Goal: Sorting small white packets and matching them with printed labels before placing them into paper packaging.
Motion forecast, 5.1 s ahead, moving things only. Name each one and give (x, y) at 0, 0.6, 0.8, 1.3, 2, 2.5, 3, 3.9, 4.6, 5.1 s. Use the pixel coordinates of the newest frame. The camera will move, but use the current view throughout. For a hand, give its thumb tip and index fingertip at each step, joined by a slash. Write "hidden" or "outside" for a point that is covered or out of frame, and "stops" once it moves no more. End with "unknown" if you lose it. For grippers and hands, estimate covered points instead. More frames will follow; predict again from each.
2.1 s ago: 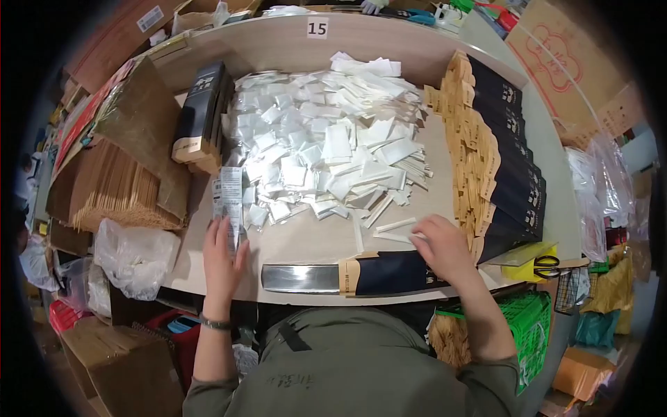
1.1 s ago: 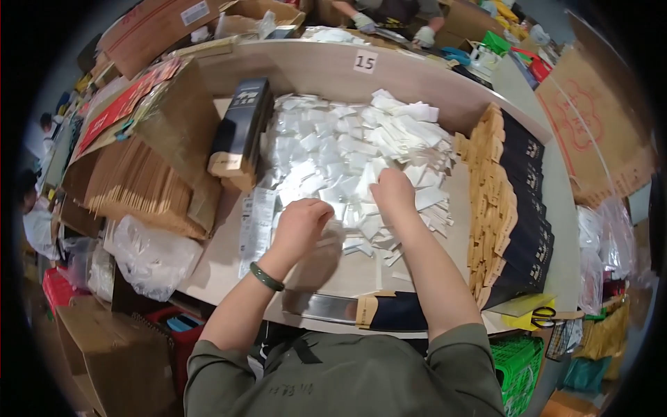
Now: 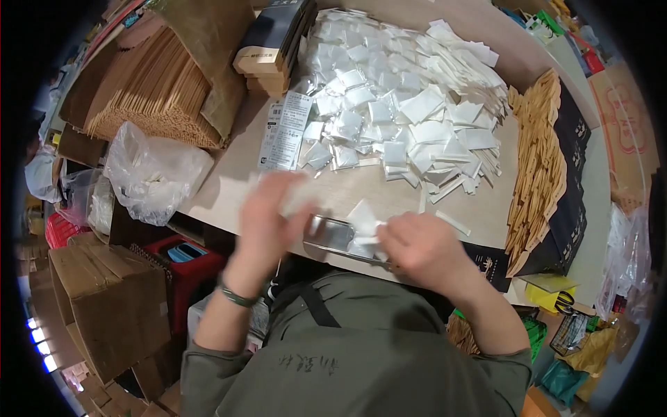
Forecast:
metal scoop: (333, 236) (333, 236) (333, 236) (333, 236) (333, 236) (427, 237) (378, 230) (369, 249) stops
printed label strips: (285, 132) (285, 132) (285, 132) (285, 132) (285, 132) (285, 132) (285, 132) (290, 137) (331, 222) (341, 218)
navy and tan paper sleeve: (474, 263) (474, 263) (474, 263) (460, 256) (462, 267) hidden hidden hidden hidden hidden
wooden chopsticks: hidden hidden (141, 65) (341, 248) hidden hidden hidden hidden hidden hidden
white napkin packet: (364, 221) (349, 240) (352, 239) (361, 238) hidden hidden hidden hidden hidden hidden
left hand: (310, 204)/(304, 180) (154, 75)/(156, 70) (131, 86)/(129, 83) (287, 236)/(287, 236) (388, 269)/(392, 236) (389, 284)/(378, 262) (339, 254)/(340, 221) (297, 161)/(268, 136) (315, 228)/(325, 205) (307, 240)/(323, 209)
right hand: (394, 244)/(390, 234) (366, 256)/(364, 245) (372, 257)/(370, 246) (397, 274)/(409, 260) (397, 275)/(399, 249) (503, 254)/(514, 226) (407, 255)/(421, 262) (399, 256)/(405, 260) (375, 211)/(368, 198) (396, 184)/(379, 185)

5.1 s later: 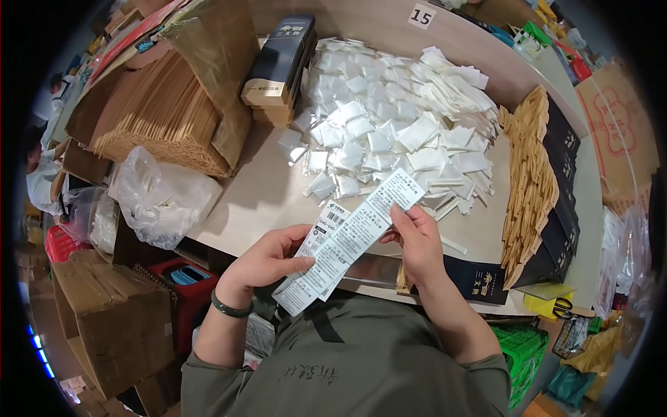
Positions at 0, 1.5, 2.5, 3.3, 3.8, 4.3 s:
metal scoop: (373, 271) (373, 271) (373, 271) (373, 271) (358, 263) (347, 250)
printed label strips: (346, 242) (286, 183) stops
white napkin packet: hidden hidden (460, 212) (360, 254) (369, 264) (367, 255)
left hand: (314, 263)/(328, 234) (356, 218)/(360, 204) (381, 227)/(373, 213) (321, 236)/(310, 222) (359, 265)/(347, 233) (310, 223)/(308, 190)
right hand: (395, 209)/(380, 210) (468, 215)/(472, 216) (460, 229)/(465, 230) (378, 273)/(382, 267) (396, 286)/(408, 272) (387, 289)/(390, 265)

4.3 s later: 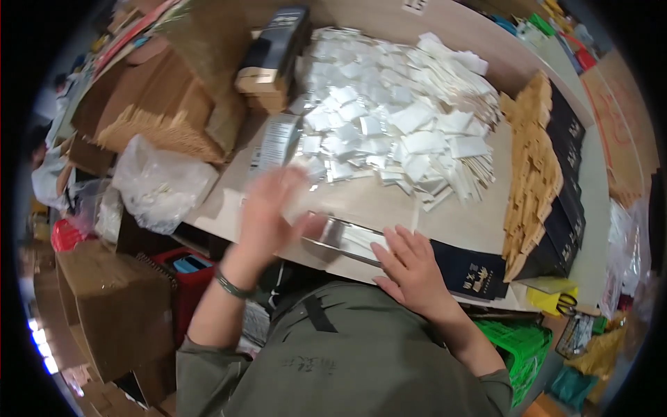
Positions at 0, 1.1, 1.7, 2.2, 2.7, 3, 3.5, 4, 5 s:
metal scoop: (339, 235) (339, 235) (356, 243) (347, 231) (402, 228) (421, 257) (370, 259) (334, 254) (334, 254)
printed label strips: (274, 146) (274, 146) (274, 146) (274, 146) (274, 146) (274, 146) (274, 146) (257, 161) (256, 165)
navy and tan paper sleeve: (459, 269) (460, 267) (463, 270) (560, 229) (560, 229) (560, 229) (560, 229) (560, 229) hidden
navy and tan paper sleeve: hidden hidden hidden (463, 268) (463, 268) (478, 268) (469, 270) (444, 265) (444, 265)
left hand: (301, 206)/(297, 171) (304, 231)/(304, 228) (351, 266)/(363, 223) (330, 266)/(318, 242) (386, 279)/(388, 258) (372, 296)/(381, 271) (337, 280)/(341, 244) (298, 206)/(290, 177) (272, 182)/(270, 162)
right hand: (381, 277)/(384, 251) (392, 276)/(404, 265) (382, 266)/(381, 251) (538, 248)/(565, 201) (467, 264)/(479, 235) (405, 274)/(416, 257) (415, 259)/(420, 262) (450, 200)/(455, 198) (434, 164)/(434, 161)

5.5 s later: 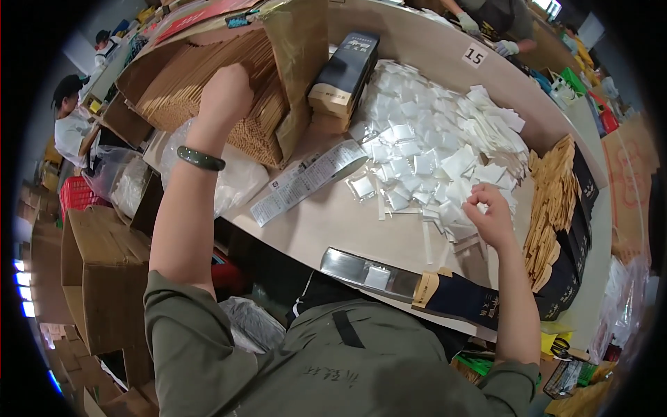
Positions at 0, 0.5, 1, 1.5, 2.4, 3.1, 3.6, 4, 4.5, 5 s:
metal scoop: (367, 274) (367, 274) (367, 274) (398, 270) (399, 247) (390, 271) stops
navy and tan paper sleeve: (459, 297) (459, 297) (472, 300) (486, 306) hidden hidden hidden hidden hidden hidden
wooden chopsticks: hidden (272, 165) (389, 280) hidden hidden hidden hidden hidden hidden hidden
white napkin packet: (464, 203) (378, 277) hidden hidden hidden hidden hidden hidden hidden hidden
white napkin packet: hidden hidden hidden hidden hidden hidden hidden (455, 205) (384, 259) (371, 261)
left hand: (240, 85)/(240, 84) (260, 216)/(267, 221) (365, 277)/(364, 271) (389, 289)/(405, 251) (364, 262)/(369, 234) (384, 185)/(392, 158) (393, 188)/(395, 171) (393, 195)/(390, 192) (320, 162)/(315, 146) (246, 73)/(245, 63)
right hand: (464, 212)/(468, 210) (395, 290)/(400, 288) (405, 306)/(416, 292) (415, 293)/(417, 281) (415, 275)/(419, 275) (478, 247)/(485, 247) (457, 208)/(458, 207) (462, 215)/(466, 215) (397, 261)/(400, 261) (383, 256)/(382, 251)

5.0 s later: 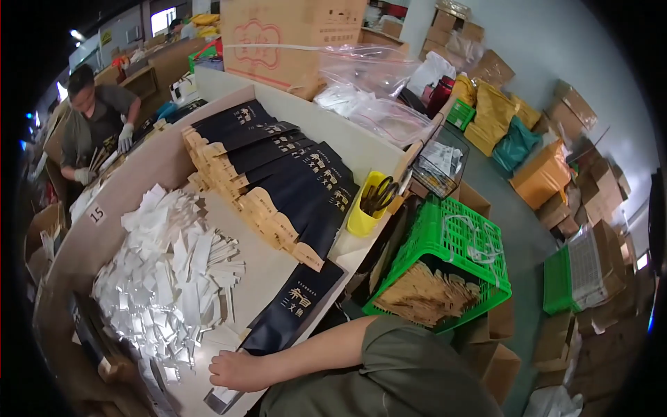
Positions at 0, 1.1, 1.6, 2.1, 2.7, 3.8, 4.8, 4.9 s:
metal scoop: (222, 399) (222, 399) (222, 399) (201, 352) (235, 365) (225, 393) stops
navy and tan paper sleeve: hidden hidden hidden (281, 317) (292, 304) (280, 328) stops
white napkin packet: hidden hidden hidden hidden hidden (217, 305) (223, 322) (225, 321)
left hand: (89, 396)/(82, 392) (214, 414)/(212, 416) (238, 374)/(229, 368) (221, 381)/(209, 386) (246, 393)/(222, 383) (212, 368)/(205, 354) (233, 349)/(217, 334) (233, 349)/(219, 337)
right hand: (227, 379)/(223, 378) (278, 366)/(255, 357) (272, 369)/(249, 358) (252, 233)/(252, 222) (257, 348)/(270, 340) (229, 301)/(227, 296) (226, 304)/(228, 302) (229, 305)/(231, 303)

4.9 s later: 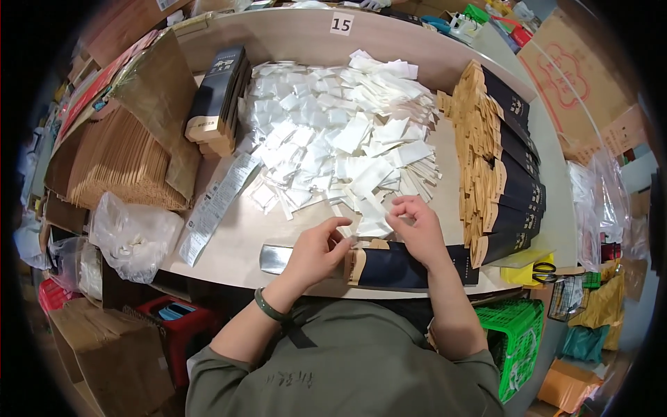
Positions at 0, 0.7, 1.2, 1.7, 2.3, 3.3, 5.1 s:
metal scoop: (279, 260) (279, 260) (279, 260) (279, 260) (279, 260) (279, 260) (330, 225)
white napkin packet: (373, 218) (359, 239) (337, 261) (298, 260) (309, 262) (316, 263) hidden
left hand: (352, 242)/(350, 221) (346, 230)/(343, 225) (321, 251)/(315, 256) (275, 251)/(271, 248) (269, 208)/(261, 196) (142, 161)/(140, 159) (309, 274)/(297, 258)
right hand: (393, 212)/(395, 212) (376, 267)/(377, 262) (365, 274)/(365, 271) (318, 265)/(321, 264) (330, 271)/(329, 264) (333, 277)/(338, 270) (470, 208)/(481, 196)

